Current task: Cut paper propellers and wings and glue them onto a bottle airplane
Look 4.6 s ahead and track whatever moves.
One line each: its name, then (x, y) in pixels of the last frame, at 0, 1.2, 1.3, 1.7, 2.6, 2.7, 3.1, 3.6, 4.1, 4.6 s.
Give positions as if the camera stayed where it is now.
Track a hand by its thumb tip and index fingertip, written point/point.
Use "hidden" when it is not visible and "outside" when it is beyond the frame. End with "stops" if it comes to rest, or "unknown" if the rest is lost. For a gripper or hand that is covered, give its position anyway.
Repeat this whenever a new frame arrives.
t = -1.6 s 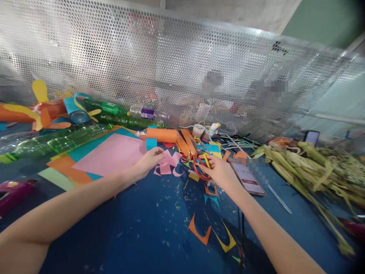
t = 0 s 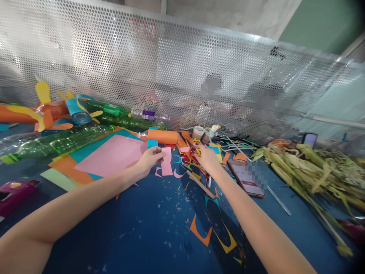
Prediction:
folded pink paper fin: (166, 155) (171, 169) (174, 174) (175, 176) (174, 176) (175, 177) (177, 172) stops
rounded pink paper wing: (167, 168) (185, 198) stops
left hand: (168, 153)/(163, 153) (171, 179)/(173, 182) (174, 184)/(177, 186) (171, 178)/(174, 166) (172, 180)/(178, 170) (172, 179)/(178, 170) (175, 183)/(172, 178) (173, 184)/(174, 184) (172, 183)/(175, 185) (174, 181)/(175, 180)
right hand: (194, 154)/(195, 148) (182, 185)/(180, 186) (182, 184)/(180, 183) (179, 184)/(177, 185) (178, 183)/(181, 178) (178, 184)/(181, 179) (179, 183)/(181, 185) (180, 184)/(179, 184) (182, 184)/(178, 185) (223, 175)/(220, 170)

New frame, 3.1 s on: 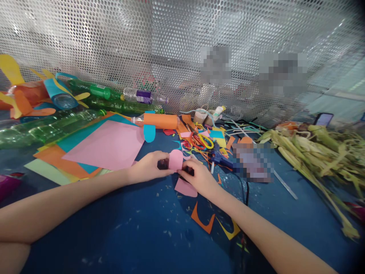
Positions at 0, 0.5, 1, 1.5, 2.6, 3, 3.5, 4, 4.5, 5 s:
blue hot glue gun: (221, 161) (221, 161) (221, 161) (221, 158) (240, 142) (242, 142) (245, 136) (247, 136) (221, 151) (195, 162)
folded pink paper fin: (176, 160) (173, 161) (173, 162) (174, 160) (172, 158) (171, 155) (170, 156) (171, 155) (167, 152) (168, 152)
left hand: (174, 171)/(171, 166) (172, 172)/(173, 172) (171, 171)/(174, 173) (173, 169)/(174, 168) (171, 164)/(167, 170) (170, 161)/(163, 166) (168, 160)/(162, 166) (168, 161)/(161, 166) (165, 158)/(158, 163) (166, 159)/(163, 164)
right hand: (179, 171)/(181, 173) (180, 172)/(179, 172) (181, 172)/(178, 173) (227, 160)/(223, 156) (226, 144)/(229, 145) (229, 147)/(229, 143) (230, 136)/(230, 145) (229, 137)/(227, 137) (206, 158)/(206, 163) (186, 167)/(193, 179)

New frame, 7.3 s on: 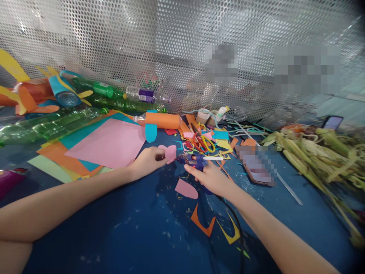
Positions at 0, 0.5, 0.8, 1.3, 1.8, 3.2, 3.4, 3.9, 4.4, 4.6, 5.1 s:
blue hot glue gun: (195, 161) (192, 165) (192, 164) (195, 160) (211, 156) (219, 159) stops
rounded pink paper wing: (186, 189) (186, 189) (186, 189) (186, 189) (186, 189) (183, 193) (182, 192) (182, 177) stops
left hand: (167, 159)/(161, 165) (168, 159)/(162, 164) (168, 159)/(162, 164) (167, 159)/(161, 165) (168, 159)/(161, 164) (168, 161)/(163, 165) (169, 162)/(164, 166) (172, 166)/(167, 168) stops
right hand: (187, 166)/(185, 167) (182, 170)/(190, 181) (182, 169)/(189, 180) (187, 165)/(189, 173) (198, 161)/(199, 164) (182, 184)/(178, 181) (183, 185)/(180, 185) (183, 171)/(188, 168) (183, 171)/(186, 168) stops

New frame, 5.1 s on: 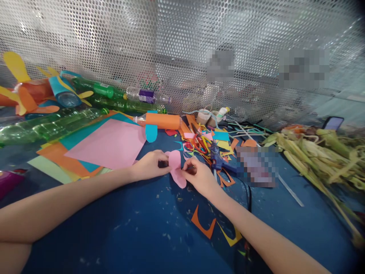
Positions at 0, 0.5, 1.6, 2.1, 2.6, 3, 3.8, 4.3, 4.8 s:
folded pink paper fin: (175, 159) (174, 159) (176, 162) (175, 163) (179, 156) stops
rounded pink paper wing: (179, 178) (179, 178) (179, 181) (178, 181) (182, 176) (176, 177) (176, 178) (173, 179) (166, 174)
left hand: (171, 168)/(167, 170) (174, 171)/(170, 170) (174, 171)/(171, 171) (174, 172)/(170, 172) (174, 172)/(178, 160) (173, 166)/(175, 166) (170, 167)/(175, 165) (175, 168)/(174, 165) (171, 164)/(172, 157)
right hand: (181, 171)/(184, 170) (182, 171)/(184, 171) (185, 173)/(177, 174) (191, 168)/(187, 168) (188, 166)/(186, 165) (183, 169)/(184, 167) (183, 168)/(184, 166) (182, 172)/(184, 167) (184, 171)/(186, 154)

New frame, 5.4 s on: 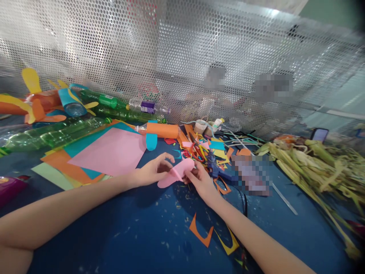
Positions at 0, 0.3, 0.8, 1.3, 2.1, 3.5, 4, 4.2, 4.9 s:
blue hot glue gun: (216, 170) (216, 170) (216, 170) (217, 170) (235, 148) (219, 154) (210, 158) (209, 158) (213, 157)
folded pink paper fin: (182, 168) (179, 165) (178, 178) (181, 182) stops
rounded pink paper wing: (166, 181) (170, 182) (180, 201) (183, 208) stops
orange bottle airplane with blue wings: (161, 131) (161, 131) (161, 131) (165, 130) (174, 150) (173, 157) stops
left hand: (171, 174)/(173, 167) (172, 170)/(172, 169) (167, 157)/(171, 157) (166, 139)/(167, 120) (175, 159)/(176, 144) (174, 170)/(177, 149) (178, 167)/(174, 153) stops
right hand: (185, 170)/(187, 165) (180, 180)/(183, 164) (184, 186)/(185, 187) (230, 176)/(221, 165) (233, 153)/(225, 150) (207, 155)/(204, 162) (200, 162)/(201, 174) (200, 162)/(202, 176) (202, 161)/(202, 170)

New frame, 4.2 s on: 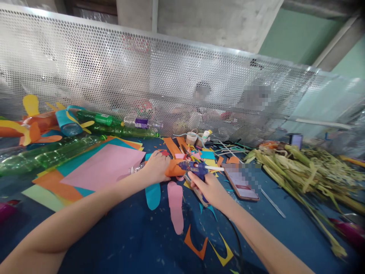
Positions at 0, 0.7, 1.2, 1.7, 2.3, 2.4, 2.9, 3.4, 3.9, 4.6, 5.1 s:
blue hot glue gun: (196, 168) (200, 167) (196, 169) (201, 167) (204, 166) (202, 168) (206, 175) (206, 173) (209, 181) stops
folded pink paper fin: (175, 194) (175, 194) (175, 194) (175, 194) (175, 194) (175, 194) (175, 194) (175, 194) (172, 197) (197, 156) (214, 164)
rounded pink paper wing: (177, 220) (177, 220) (177, 220) (177, 220) (177, 220) (177, 220) (177, 220) (177, 220) (179, 222) (201, 168) (195, 170)
left hand: (171, 179)/(168, 166) (172, 179)/(168, 166) (171, 179)/(169, 166) (172, 180)/(168, 167) (170, 178)/(168, 165) (171, 178)/(168, 165) (170, 178)/(168, 165) (171, 178)/(168, 165) (171, 178)/(168, 165) (173, 187)/(171, 168) (175, 191)/(180, 160)
right hand: (189, 172)/(193, 186) (192, 171)/(193, 180) (190, 173)/(188, 179) (194, 171)/(198, 184) (208, 173)/(206, 167) (211, 174)/(206, 167) (217, 181)/(207, 172) (205, 180)/(205, 172) (177, 204)/(176, 204) (206, 160)/(206, 160) (205, 167)/(204, 169)

